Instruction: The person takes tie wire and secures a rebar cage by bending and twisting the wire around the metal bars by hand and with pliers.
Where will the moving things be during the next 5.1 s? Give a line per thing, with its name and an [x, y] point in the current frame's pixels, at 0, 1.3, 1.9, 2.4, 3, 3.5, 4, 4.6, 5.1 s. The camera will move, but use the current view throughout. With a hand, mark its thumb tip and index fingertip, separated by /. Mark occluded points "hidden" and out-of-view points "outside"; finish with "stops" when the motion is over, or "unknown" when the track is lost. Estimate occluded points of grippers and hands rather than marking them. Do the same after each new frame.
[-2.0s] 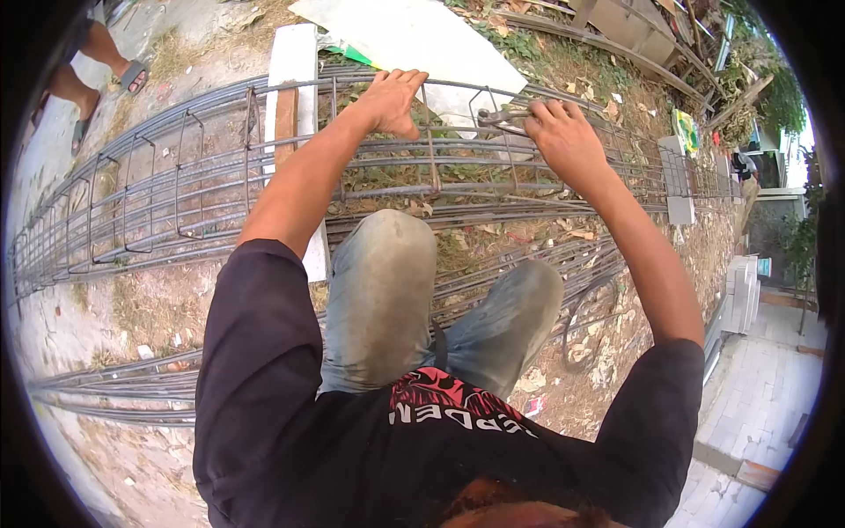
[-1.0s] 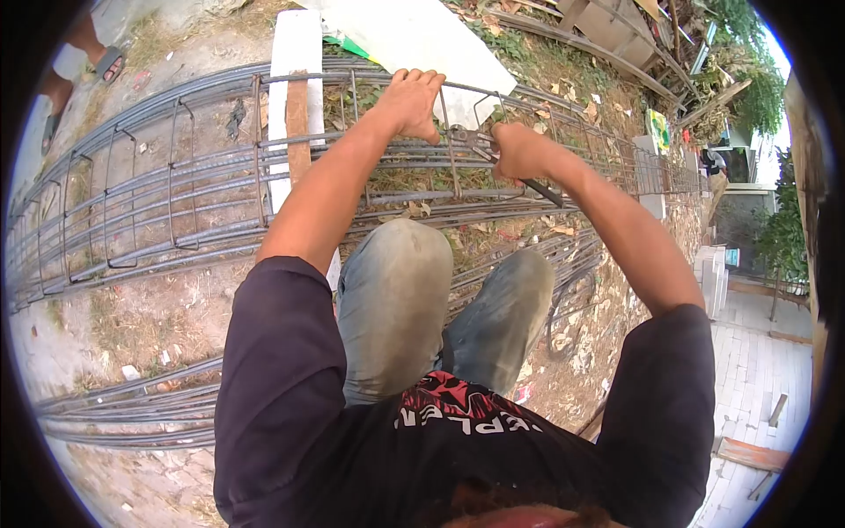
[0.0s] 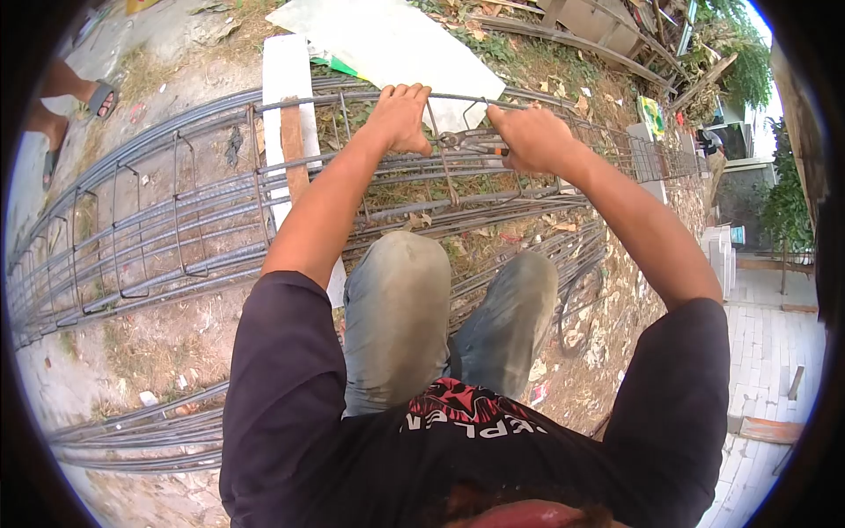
pliers with black and orange handles: [496, 145] [512, 116] [516, 127] [523, 146] [533, 177] [569, 204] [619, 218] [589, 165] [593, 165]
short piece of tie wire: hidden hidden hidden hidden [499, 112] [553, 158] [639, 136] [618, 154] [603, 166]
left hand: [423, 149]/[425, 87] [506, 143]/[503, 121] [503, 141]/[500, 119] [492, 153]/[492, 125] [508, 123]/[520, 135] [544, 166]/[530, 185] [661, 116]/[645, 134] [595, 110]/[582, 117] [593, 212]/[585, 189]
right hand: [505, 148]/[511, 126] [526, 115]/[531, 109] [535, 144]/[543, 134] [510, 166]/[520, 163] [529, 216]/[490, 210] [575, 230]/[541, 226] [624, 244]/[601, 222] [583, 171]/[591, 160] [602, 179]/[592, 175]

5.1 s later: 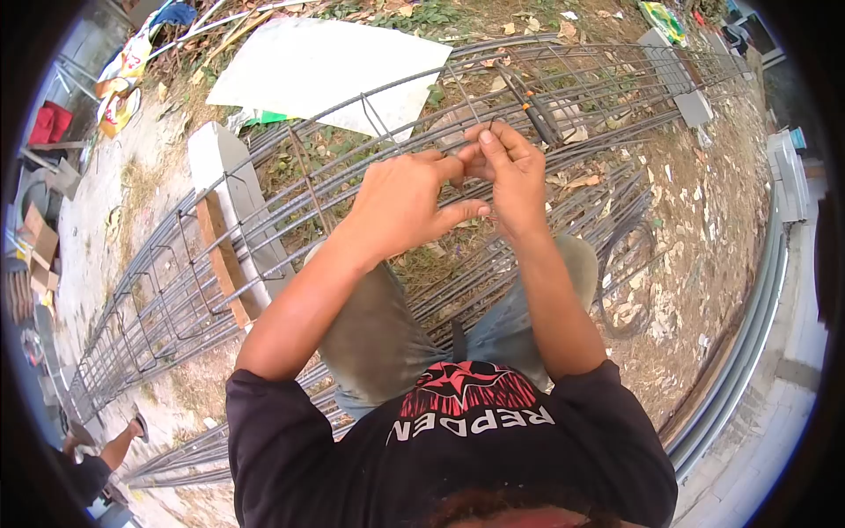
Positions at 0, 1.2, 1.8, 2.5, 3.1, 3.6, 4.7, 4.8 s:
short piece of tie wire: [470, 114] [430, 212] [424, 190] [413, 195] [414, 197] stops
left hand: [473, 193]/[450, 165] [423, 180]/[412, 187] [423, 179]/[411, 186] [417, 185]/[406, 190] [421, 190]/[407, 195] stops
right hand: [480, 133]/[463, 136] [444, 229]/[435, 241] [424, 212]/[434, 210] [408, 201]/[415, 212] [409, 198]/[415, 211] [427, 212]/[434, 223] [421, 206]/[421, 209] [426, 211]/[428, 213]

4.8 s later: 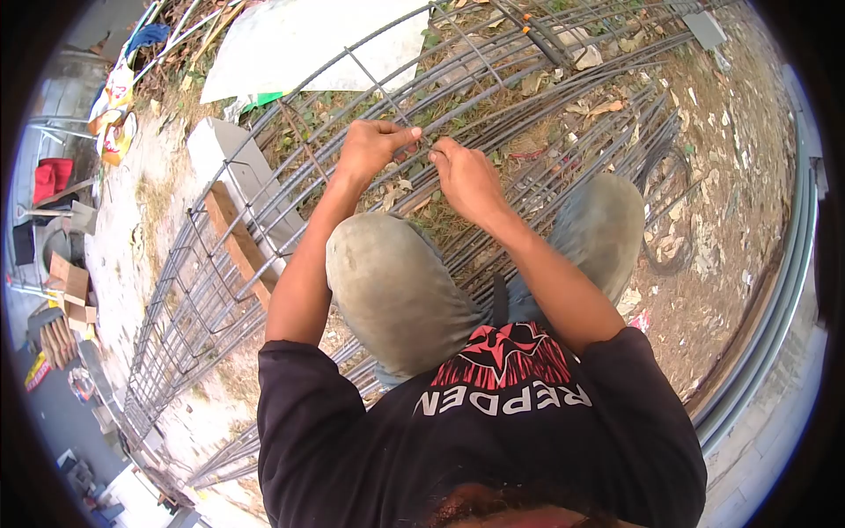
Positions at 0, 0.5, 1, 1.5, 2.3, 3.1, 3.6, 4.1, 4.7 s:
pliers with black and orange handles: [526, 25] [526, 25] [526, 25] [526, 25] [526, 25] [526, 25] [526, 25] [532, 27] [486, 162]
short piece of tie wire: [425, 144] [417, 122] [441, 135] [432, 151] [421, 134] [422, 148] [418, 138] stops
right hand: [435, 152]/[438, 155] [424, 119]/[424, 112] [453, 130]/[449, 128] [444, 159]/[444, 161] [429, 133]/[437, 132] [429, 148]/[432, 166] [503, 66]/[512, 69] [534, 47]/[543, 33] [512, 197]/[494, 163]

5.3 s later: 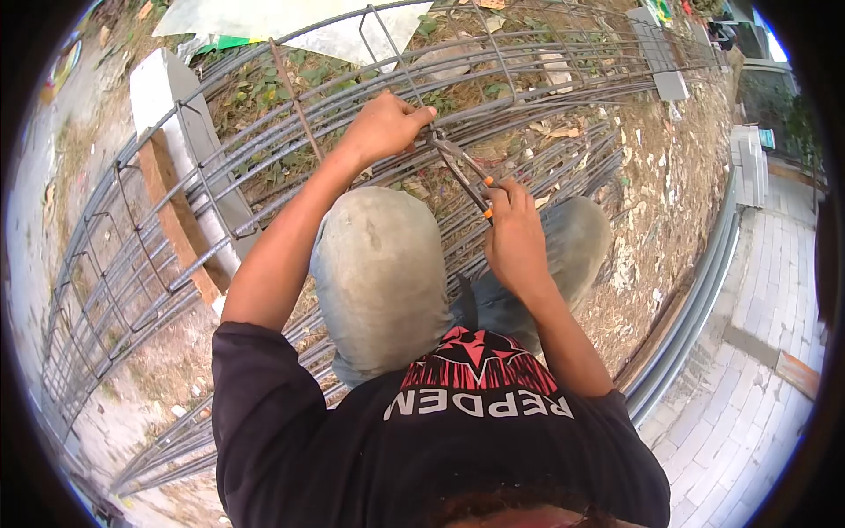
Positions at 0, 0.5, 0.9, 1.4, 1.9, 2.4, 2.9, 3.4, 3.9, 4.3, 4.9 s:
pliers with black and orange handles: [483, 191] [484, 192] [476, 192] [466, 190] [497, 168] [483, 193] [466, 206] [474, 194] [444, 233] [464, 197] [464, 197]
left hand: [432, 111]/[412, 137] [431, 111]/[414, 134] [430, 112]/[412, 135] [433, 108]/[418, 131] [434, 111]/[415, 132] [432, 110]/[416, 134] [432, 111]/[412, 136] [431, 110]/[411, 136] [438, 111]/[420, 131] [448, 124]/[427, 135] [442, 122]/[421, 133]
right hand: [497, 224]/[495, 190] [491, 216]/[504, 179] [481, 200]/[468, 191] [459, 209]/[471, 197] [512, 192]/[517, 159] [476, 222]/[484, 215] [472, 204]/[461, 224] [471, 209]/[465, 212] [481, 244]/[463, 246] [536, 199]/[525, 189] [572, 248]/[578, 248]

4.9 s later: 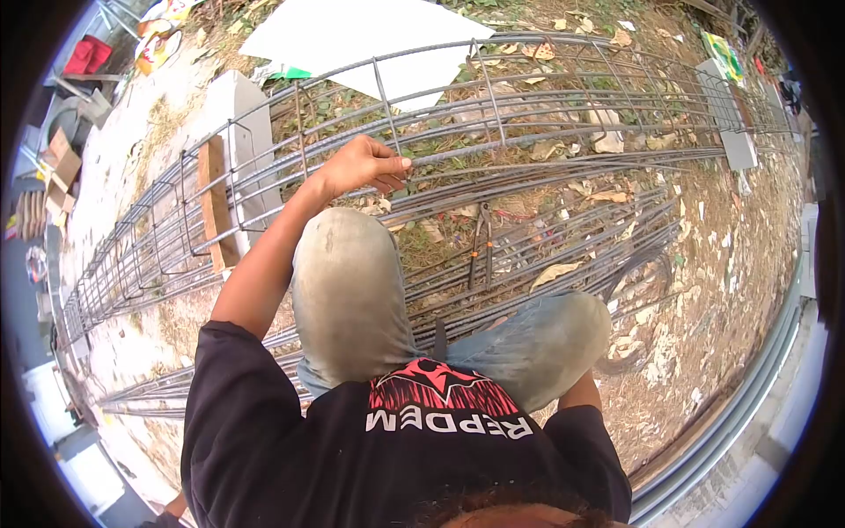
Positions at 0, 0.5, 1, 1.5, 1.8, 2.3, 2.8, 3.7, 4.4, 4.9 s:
long piece of tie wire: hidden hidden hidden hidden hidden hidden hidden hidden outside [405, 93]
right hand: [598, 326]/[606, 327] [607, 325]/[609, 330] [595, 319]/[598, 325] [606, 327]/[610, 331] [608, 325]/[615, 329] [605, 332]/[607, 335] [708, 350]/[706, 353] unknown

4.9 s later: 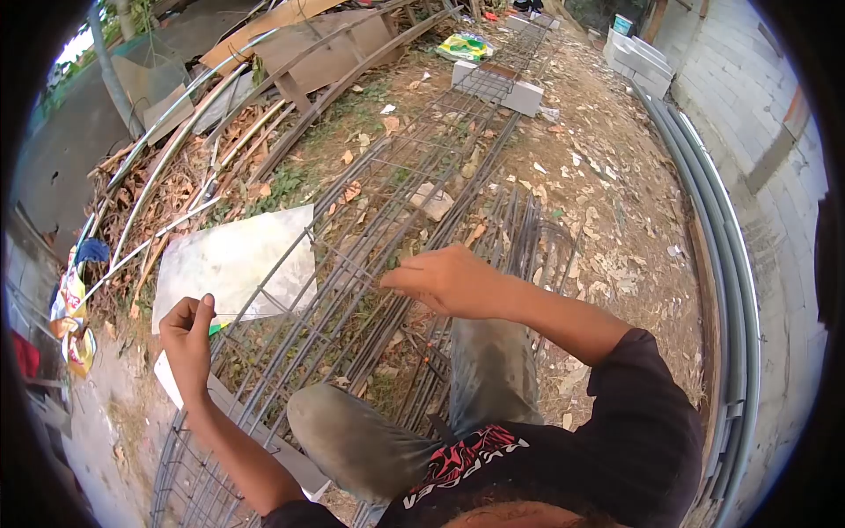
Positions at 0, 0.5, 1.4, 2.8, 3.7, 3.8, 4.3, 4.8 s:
long piece of tie wire: [297, 297] [350, 258] [299, 245] [335, 251] [339, 247] [340, 252] [370, 268] [350, 260]
left hand: [206, 294]/[196, 312] [317, 268]/[323, 270] [288, 252]/[307, 248] [325, 255]/[337, 248] [347, 262]/[356, 269] [359, 265]/[365, 268] [372, 275]/[370, 270] [344, 264]/[350, 262]
right hand: [402, 291]/[391, 282] [387, 237]/[383, 220] [340, 265]/[342, 290] [361, 257]/[353, 250] [354, 247]/[352, 233] [348, 247]/[346, 231] [365, 234]/[359, 241] [360, 265]/[363, 272]

